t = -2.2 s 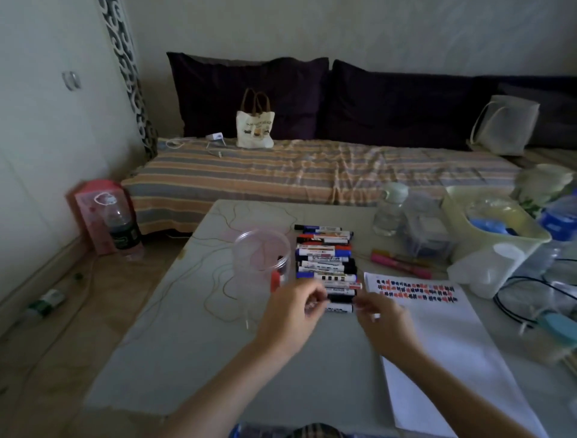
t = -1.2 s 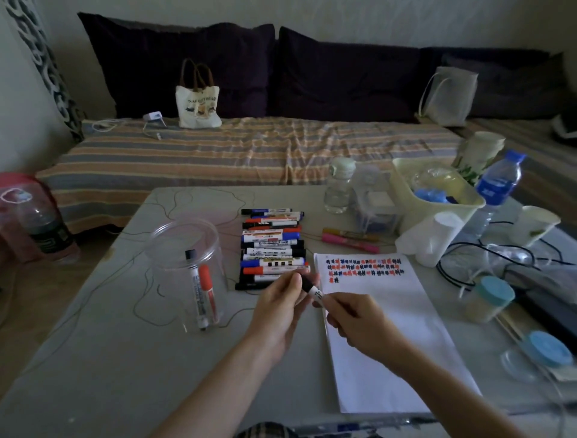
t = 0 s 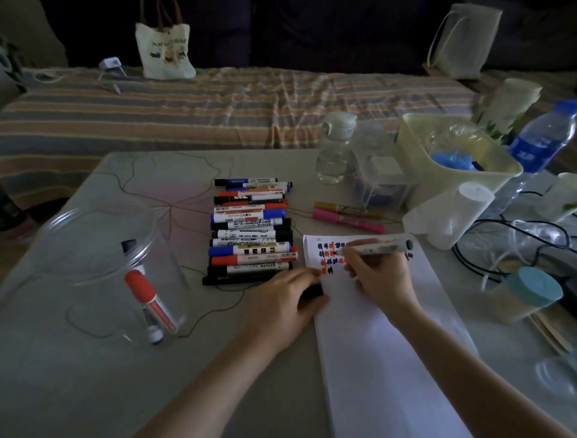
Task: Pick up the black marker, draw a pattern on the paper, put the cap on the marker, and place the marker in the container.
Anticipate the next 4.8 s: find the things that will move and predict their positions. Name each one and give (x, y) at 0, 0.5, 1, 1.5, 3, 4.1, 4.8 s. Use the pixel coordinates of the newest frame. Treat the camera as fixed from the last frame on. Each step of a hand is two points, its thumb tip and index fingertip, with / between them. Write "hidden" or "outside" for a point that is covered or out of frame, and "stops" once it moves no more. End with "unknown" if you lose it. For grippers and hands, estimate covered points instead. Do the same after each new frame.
white marker with black cap: (377, 247) (372, 247) (370, 248) (370, 250) (367, 315) (352, 231) (348, 229)
all-black marker: (242, 279) (242, 279) (242, 279) (242, 279) (242, 279) (259, 279) (300, 291)
left hand: (327, 295)/(326, 280) (327, 294)/(323, 283) (325, 296)/(322, 283) (325, 295)/(323, 282) (301, 302)/(303, 291) (257, 292)/(263, 260) (291, 294)/(301, 281)
right hand: (344, 248)/(345, 254) (345, 254)/(347, 268) (343, 256)/(345, 269) (343, 257)/(345, 269) (350, 294)/(337, 309) (365, 233)/(364, 224) (309, 289)/(303, 277)

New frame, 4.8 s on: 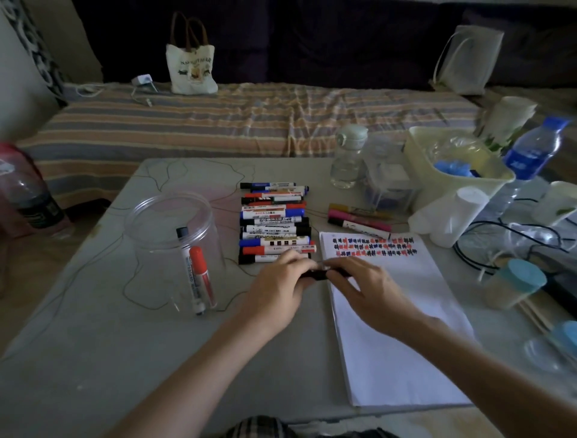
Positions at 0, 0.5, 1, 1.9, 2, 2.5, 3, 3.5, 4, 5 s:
all-black marker: (320, 273) (334, 286) (346, 289) (351, 284) (351, 283) (380, 296) (409, 245) (384, 248) stops
left hand: (312, 276)/(320, 266) (310, 273)/(312, 269) (331, 251)/(334, 246) (331, 256)/(333, 255) (331, 254)/(333, 255) (319, 256)/(322, 249) (341, 284)/(335, 260) (343, 286)/(336, 268) (343, 285)/(336, 269) (337, 280)/(334, 270)
right hand: (328, 271)/(322, 264) (366, 299)/(358, 305) (344, 274)/(345, 279) (353, 282)/(350, 293) (353, 281)/(352, 286) (380, 295)/(369, 285) (376, 243)/(372, 245) (359, 246)/(361, 257) stops

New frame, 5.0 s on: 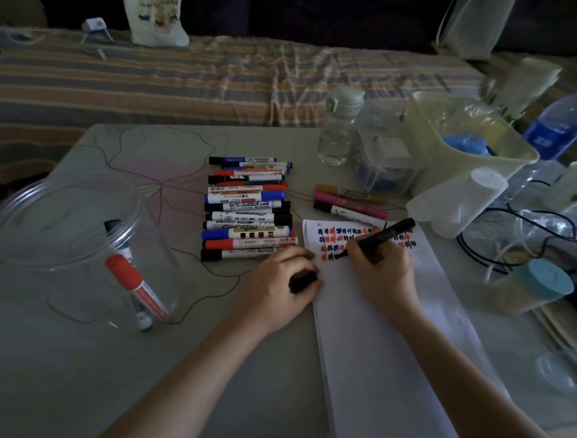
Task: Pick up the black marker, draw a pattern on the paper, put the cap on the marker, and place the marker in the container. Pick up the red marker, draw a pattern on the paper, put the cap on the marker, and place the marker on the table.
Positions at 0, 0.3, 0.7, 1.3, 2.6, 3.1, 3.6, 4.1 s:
all-black marker: (377, 238) (404, 225) (409, 332) (372, 324) (272, 287) outside (40, 241) (111, 289)
left hand: (323, 282)/(320, 268) (309, 272)/(312, 258) (273, 301)/(276, 282) (280, 299)/(282, 282) (230, 260)/(212, 227) unknown
right hand: (351, 241)/(352, 251) (367, 224)/(369, 236) (372, 305)/(354, 310) (352, 318)/(338, 303) (321, 329)/(316, 312) (146, 212)/(130, 192) (280, 267)/(272, 262) (260, 253)/(265, 233)

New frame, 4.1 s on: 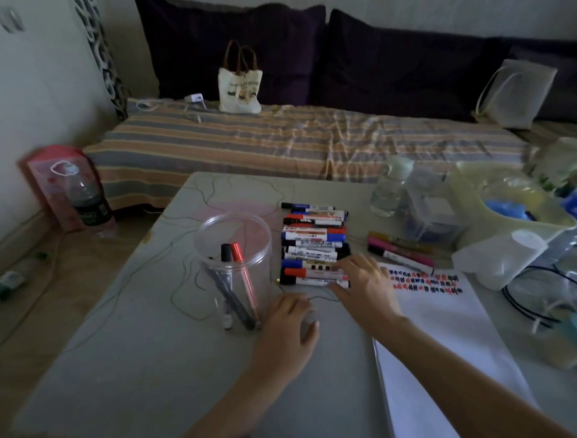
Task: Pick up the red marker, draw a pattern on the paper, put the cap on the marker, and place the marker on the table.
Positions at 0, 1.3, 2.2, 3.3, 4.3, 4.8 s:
red-capped marker: (316, 274) (394, 306) (465, 286) (435, 280) (435, 280) (463, 277)
left hand: (319, 318)/(317, 302) (363, 282)/(373, 280) (381, 312)/(378, 295) (378, 311)/(375, 299) (380, 310)/(376, 298) (379, 293)/(381, 284)
right hand: (328, 282)/(331, 266) (393, 314)/(397, 333) (428, 273)/(424, 278) (401, 285)/(405, 293) (403, 286)/(408, 294) (423, 270)/(423, 271)

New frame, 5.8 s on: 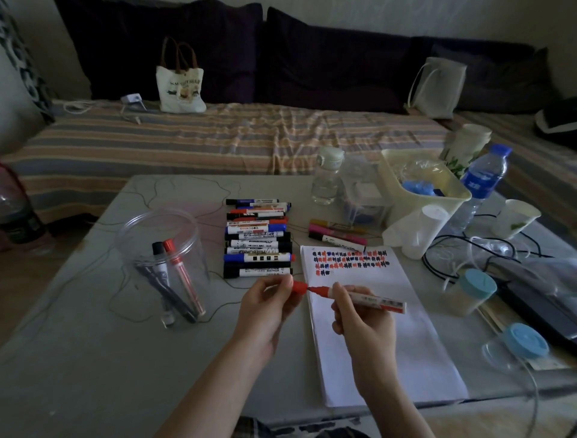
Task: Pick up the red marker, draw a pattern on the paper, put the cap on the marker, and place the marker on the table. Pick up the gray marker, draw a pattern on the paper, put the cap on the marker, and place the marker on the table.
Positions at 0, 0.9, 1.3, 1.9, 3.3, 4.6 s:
red-capped marker: (361, 298) (319, 281) (340, 240) (326, 241) (333, 241) (333, 241)
gray marker with black cap and end: (258, 271) (258, 271) (267, 269) (268, 273) (367, 272) (360, 255)
left hand: (291, 277)/(291, 277) (285, 272)/(279, 264) (260, 282)/(261, 264) (261, 272)/(263, 262) (312, 286)/(311, 277) (322, 298)/(315, 283)
right hand: (335, 284)/(331, 293) (345, 277)/(331, 285) (348, 239)/(350, 232) (324, 242)/(321, 235) (370, 272)/(359, 255) (337, 262)/(340, 267)

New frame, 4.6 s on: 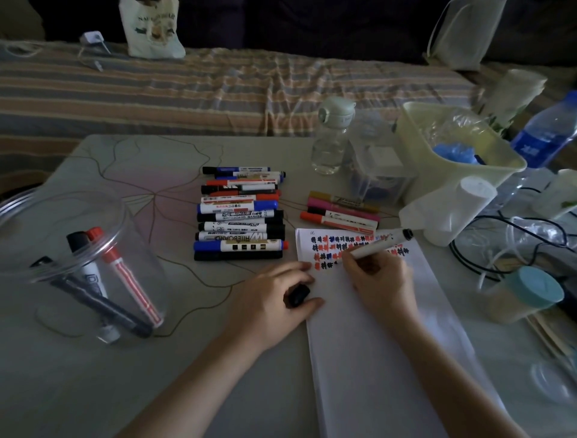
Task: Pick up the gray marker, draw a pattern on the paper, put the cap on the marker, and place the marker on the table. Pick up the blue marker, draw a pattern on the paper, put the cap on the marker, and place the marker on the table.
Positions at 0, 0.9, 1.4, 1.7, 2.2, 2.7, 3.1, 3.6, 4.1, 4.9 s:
gray marker with black cap and end: (376, 246) (376, 247) (392, 241) (420, 252) (407, 324) (377, 327) (364, 314) (304, 282) (337, 208) (352, 219)
blue-capped marker: (240, 246) (240, 246) (240, 246) (240, 246) (240, 246) (240, 246) (240, 246) (240, 246) (248, 247) (309, 298)
left hand: (324, 302)/(314, 281) (320, 298)/(316, 280) (304, 287)/(306, 277) (287, 269)/(286, 259) (293, 290)/(287, 276) (305, 291)/(293, 279) (305, 284)/(293, 275) (284, 266)/(276, 253) (239, 254)/(240, 227) (290, 279)/(296, 268)
right hand: (343, 253)/(348, 260) (345, 255)/(347, 262) (354, 243)/(356, 262) (368, 248)/(369, 252) (380, 295)/(355, 292) (348, 307)/(337, 301) (342, 293)/(327, 300) (321, 294)/(314, 294) (348, 206)/(349, 199) (334, 319)/(331, 337)

